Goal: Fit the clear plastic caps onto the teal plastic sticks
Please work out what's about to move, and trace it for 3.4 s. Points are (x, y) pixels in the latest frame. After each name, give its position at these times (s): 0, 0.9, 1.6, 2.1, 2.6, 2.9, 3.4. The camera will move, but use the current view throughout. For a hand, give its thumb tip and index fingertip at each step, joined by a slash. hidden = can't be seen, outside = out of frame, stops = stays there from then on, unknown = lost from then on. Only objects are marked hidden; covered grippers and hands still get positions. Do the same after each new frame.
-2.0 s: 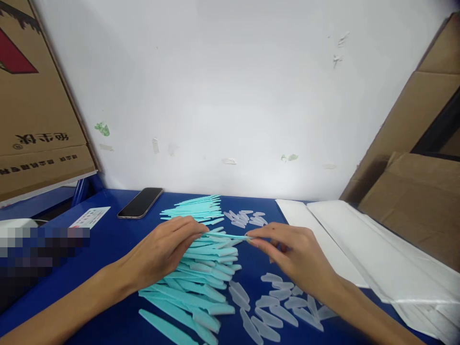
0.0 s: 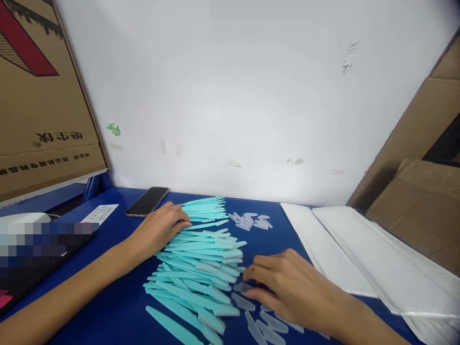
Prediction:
teal plastic stick: hidden hidden (199, 205) (224, 222) (222, 220) (225, 223) (227, 224)
clear plastic cap: (245, 288) (244, 277) (251, 249) (258, 230) (260, 228) stops
left hand: (193, 220)/(189, 226) (187, 215)/(186, 218) (188, 210)/(187, 212) (194, 222)/(206, 219) (195, 221)/(205, 218) (196, 224)/(206, 220) (197, 224)/(207, 221)
right hand: (248, 292)/(247, 286) (251, 281)/(248, 283) (260, 251)/(256, 251) (269, 235)/(261, 230) (272, 232)/(265, 228) stops

